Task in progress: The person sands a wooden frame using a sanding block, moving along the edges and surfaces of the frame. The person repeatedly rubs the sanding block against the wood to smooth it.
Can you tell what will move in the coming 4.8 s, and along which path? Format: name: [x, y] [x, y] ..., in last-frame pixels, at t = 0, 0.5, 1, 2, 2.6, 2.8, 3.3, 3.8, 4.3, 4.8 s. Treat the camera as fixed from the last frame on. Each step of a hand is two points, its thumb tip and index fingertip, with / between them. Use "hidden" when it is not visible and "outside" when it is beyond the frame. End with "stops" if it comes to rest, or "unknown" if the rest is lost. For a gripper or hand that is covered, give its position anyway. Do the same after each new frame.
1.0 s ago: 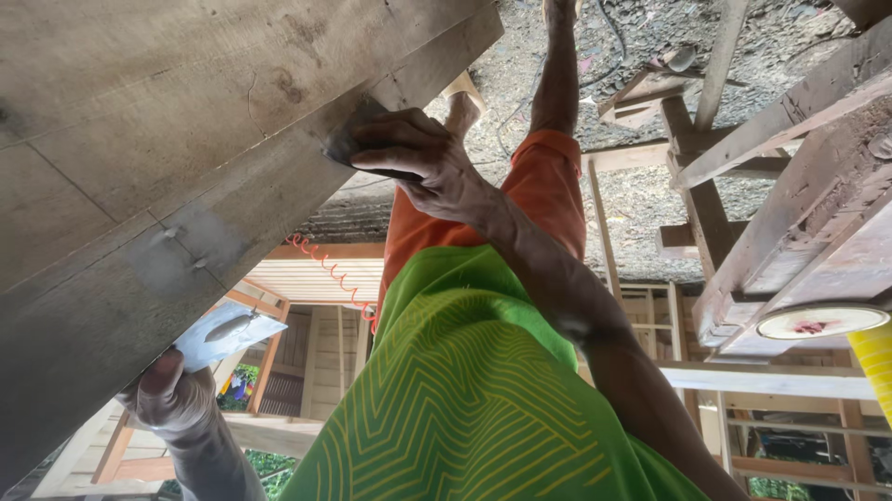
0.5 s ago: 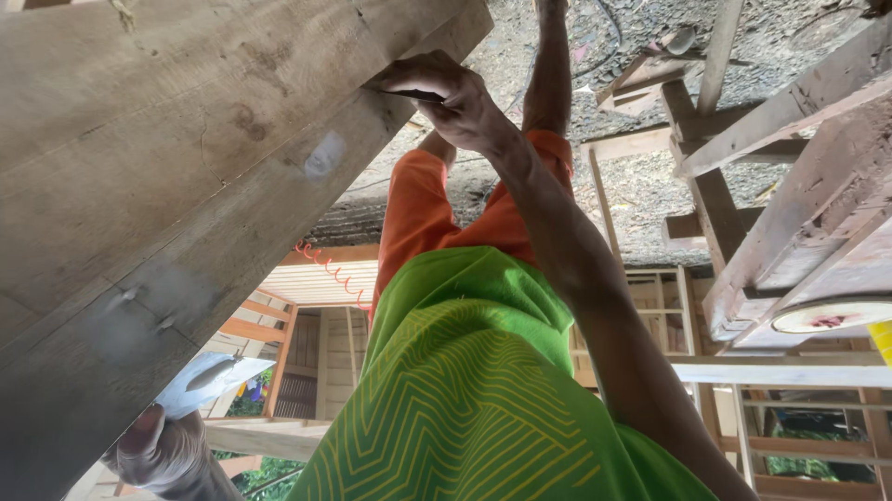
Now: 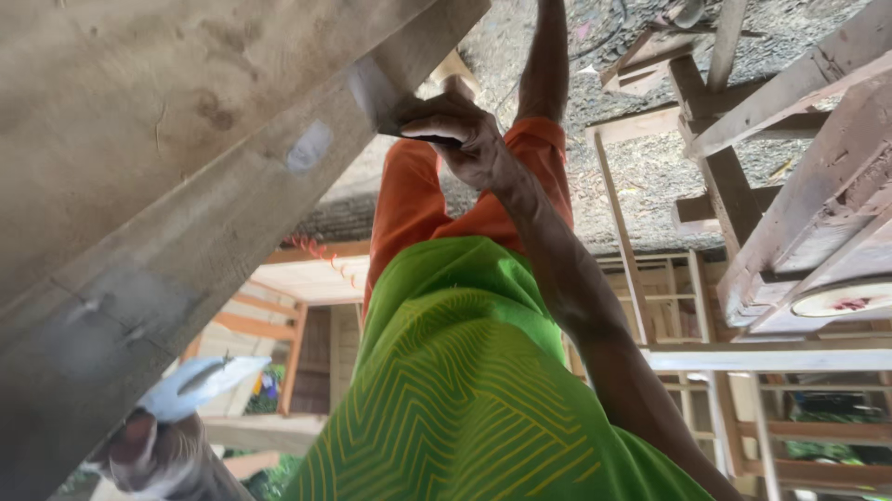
small dark metal putty scraper: [415, 121] [403, 140] [390, 75] [491, 403] [503, 332] [506, 300] [506, 127] [469, 24] [469, 36] [466, 46]
wide metal scraper with putty: [199, 385] [191, 376] [197, 370] [357, 296] [403, 334] [431, 311] [412, 211] [370, 174] [348, 171] [354, 177]
left hand: [141, 421]/[143, 397] [129, 411]/[117, 386] [149, 402]/[132, 401] [323, 312]/[339, 273] [379, 336]/[384, 326] [415, 315]/[423, 294] [386, 214]/[394, 202] [359, 189]/[356, 171] [335, 184]/[337, 169] [345, 185]/[347, 166]
right hand: [419, 139]/[407, 131] [408, 153]/[393, 129] [397, 97]/[373, 79] [495, 403]/[496, 408] [491, 337]/[480, 346] [496, 324]/[479, 328] [504, 130]/[488, 132] [481, 27]/[465, 23] [469, 36]/[455, 36] [473, 50]/[462, 38]

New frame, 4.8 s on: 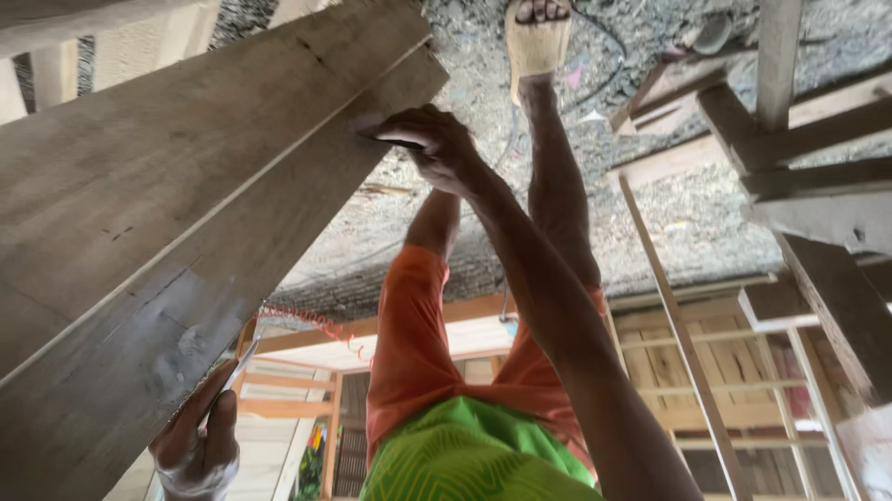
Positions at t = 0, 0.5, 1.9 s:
small dark metal putty scraper: [389, 135] [390, 151] [368, 130]
wide metal scraper with putty: [236, 369] [234, 360] [235, 346]
right hand: [401, 136]/[380, 128] [395, 155]/[379, 151] [390, 141]/[345, 121]

